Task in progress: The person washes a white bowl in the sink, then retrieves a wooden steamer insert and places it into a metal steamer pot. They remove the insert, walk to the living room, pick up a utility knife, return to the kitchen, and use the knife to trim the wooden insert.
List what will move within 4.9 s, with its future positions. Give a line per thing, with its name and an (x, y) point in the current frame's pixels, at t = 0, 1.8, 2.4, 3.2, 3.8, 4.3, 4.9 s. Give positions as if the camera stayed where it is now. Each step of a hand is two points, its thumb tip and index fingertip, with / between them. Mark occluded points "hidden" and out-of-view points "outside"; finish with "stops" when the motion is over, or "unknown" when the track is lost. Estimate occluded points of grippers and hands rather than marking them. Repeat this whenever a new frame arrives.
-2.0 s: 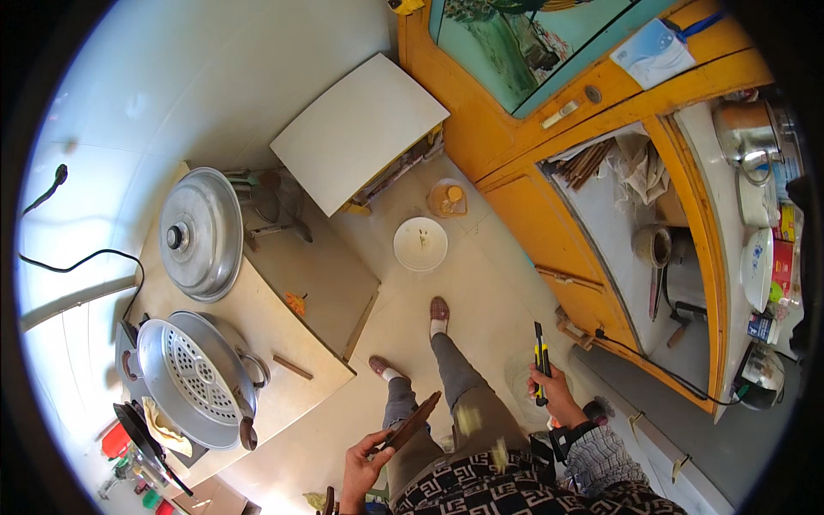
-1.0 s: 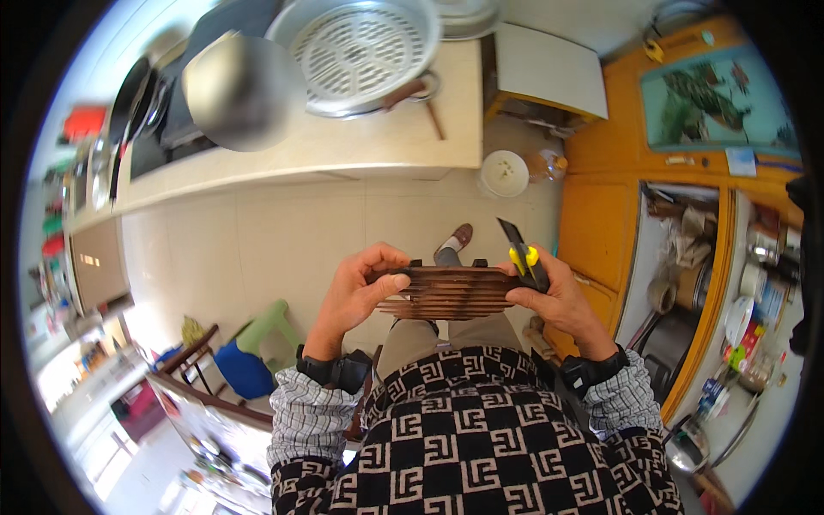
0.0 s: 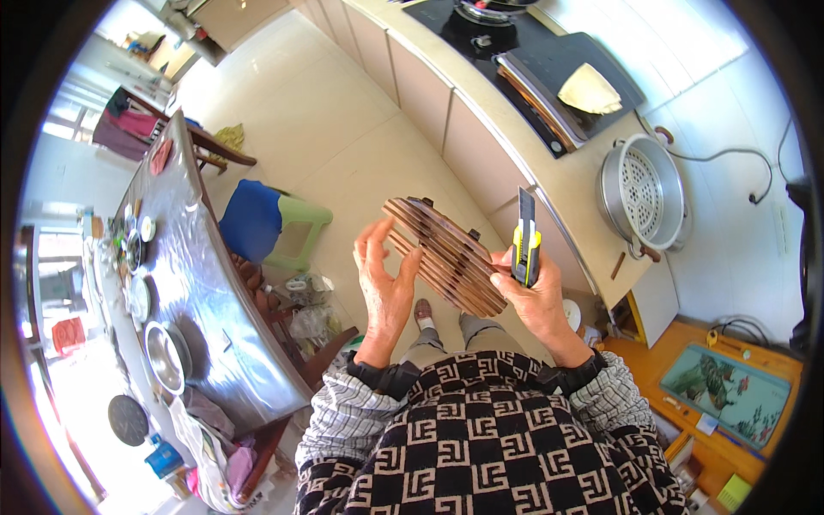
slatted wooden steamer insert: (445, 255) (412, 310) (418, 336) (429, 353) (433, 366) (420, 365) (418, 373)
yellow and black utility knife: (525, 241) (468, 218) (461, 304) (468, 322) (538, 211) (459, 338) (456, 345)
left hand: (417, 255)/(388, 224) (421, 345)/(399, 280) (412, 360)/(407, 305) (429, 381)/(423, 322) (423, 400)/(438, 342) (416, 395)/(421, 331) (413, 401)/(425, 359)
right hand: (496, 279)/(505, 261) (471, 246)/(470, 223) (479, 322)/(480, 283) (492, 337)/(487, 299) (536, 228)/(533, 202) (481, 355)/(480, 313) (482, 356)/(479, 316)

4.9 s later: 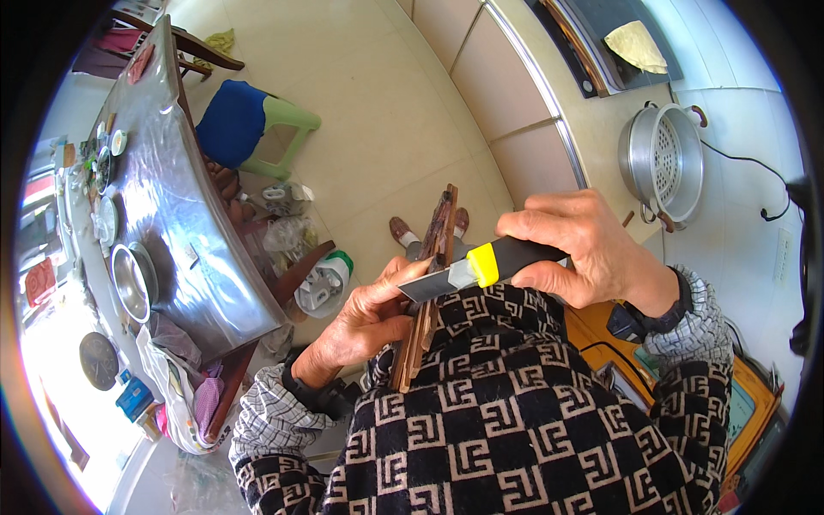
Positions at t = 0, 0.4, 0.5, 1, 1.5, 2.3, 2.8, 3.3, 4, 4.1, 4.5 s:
slatted wooden steamer insert: (426, 295) (428, 279) (421, 279) (427, 262) (380, 245) (408, 182) (314, 185) (253, 167) (200, 139) (198, 140) (187, 145)
yellow and black utility knife: (487, 264) (526, 208) (509, 250) (422, 201) (427, 187) (457, 140) (328, 162) (260, 98) (205, 126) (201, 128) (197, 134)
left hand: (413, 330)/(439, 278) (413, 324)/(435, 248) (414, 322)/(433, 246) (414, 301)/(430, 228) (381, 270)/(412, 216) (371, 244)/(373, 204) (337, 218)/(307, 178) (238, 184)/(238, 164) (199, 165)/(194, 149) (194, 168)/(192, 152) (184, 172)/(185, 155)
right hand: (519, 283)/(517, 232) (549, 231)/(543, 196) (536, 266)/(532, 230) (468, 213)/(459, 174) (462, 219)/(461, 181) (438, 177)/(442, 159) (314, 206)/(331, 191) (255, 121)/(276, 111) (205, 123)/(223, 103) (200, 128)/(219, 108) (195, 134)/(215, 115)

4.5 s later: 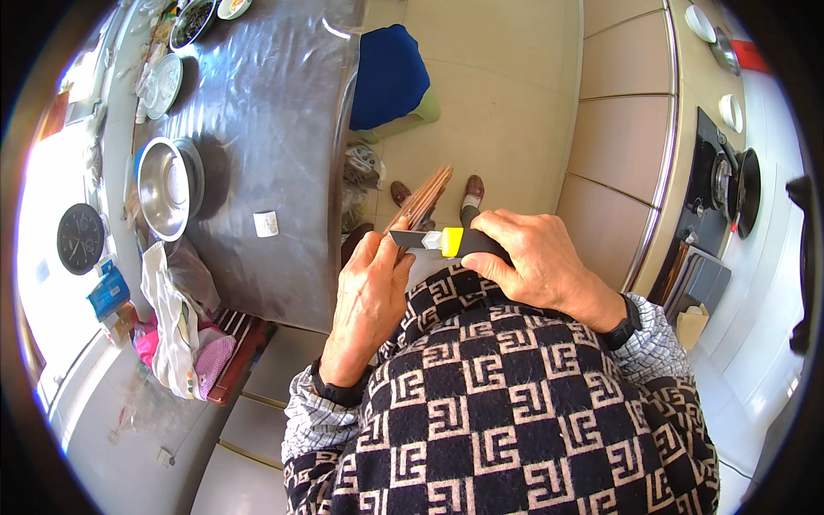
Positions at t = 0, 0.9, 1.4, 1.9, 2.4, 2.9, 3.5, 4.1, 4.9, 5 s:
slatted wooden steamer insert: (415, 212) (425, 241) (416, 247) (431, 242) (441, 257) (427, 240) (431, 252) (443, 250) (441, 265) (442, 263)
yellow and black utility knife: (455, 242) (496, 243) (469, 266) (485, 259) (480, 281) (493, 258) (505, 247) (471, 278) (496, 295) (499, 293)
left hand: (403, 255)/(406, 222) (412, 278)/(411, 247) (425, 284)/(422, 249) (420, 285)/(419, 250) (433, 304)/(433, 269) (421, 293)/(420, 254) (418, 286)/(416, 254) (431, 286)/(428, 254) (442, 314)/(442, 274) (443, 312)/(442, 273)
right hand: (466, 264)/(483, 237) (512, 258)/(521, 238) (484, 286)/(497, 263) (498, 276)/(507, 253) (490, 299)/(503, 277) (508, 277)/(514, 256) (512, 270)/(521, 253) (481, 300)/(497, 276) (504, 313)/(516, 280) (510, 312)/(523, 280)

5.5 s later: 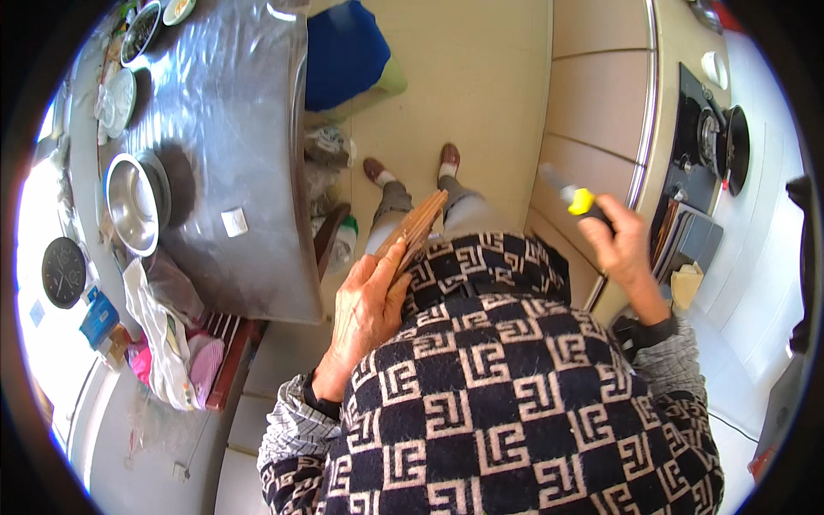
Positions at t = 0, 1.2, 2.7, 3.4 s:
slatted wooden steamer insert: (411, 234) (387, 179) (414, 228) (408, 242)
yellow and black utility knife: (582, 202) (483, 178) (456, 256) (482, 270)
left hand: (402, 283)/(395, 245) (370, 226)/(373, 191) (410, 277)/(405, 238) (423, 293)/(417, 251)
right hand: (573, 222)/(579, 210) (507, 203)/(516, 183) (468, 277)/(483, 251) (491, 290)/(503, 252)

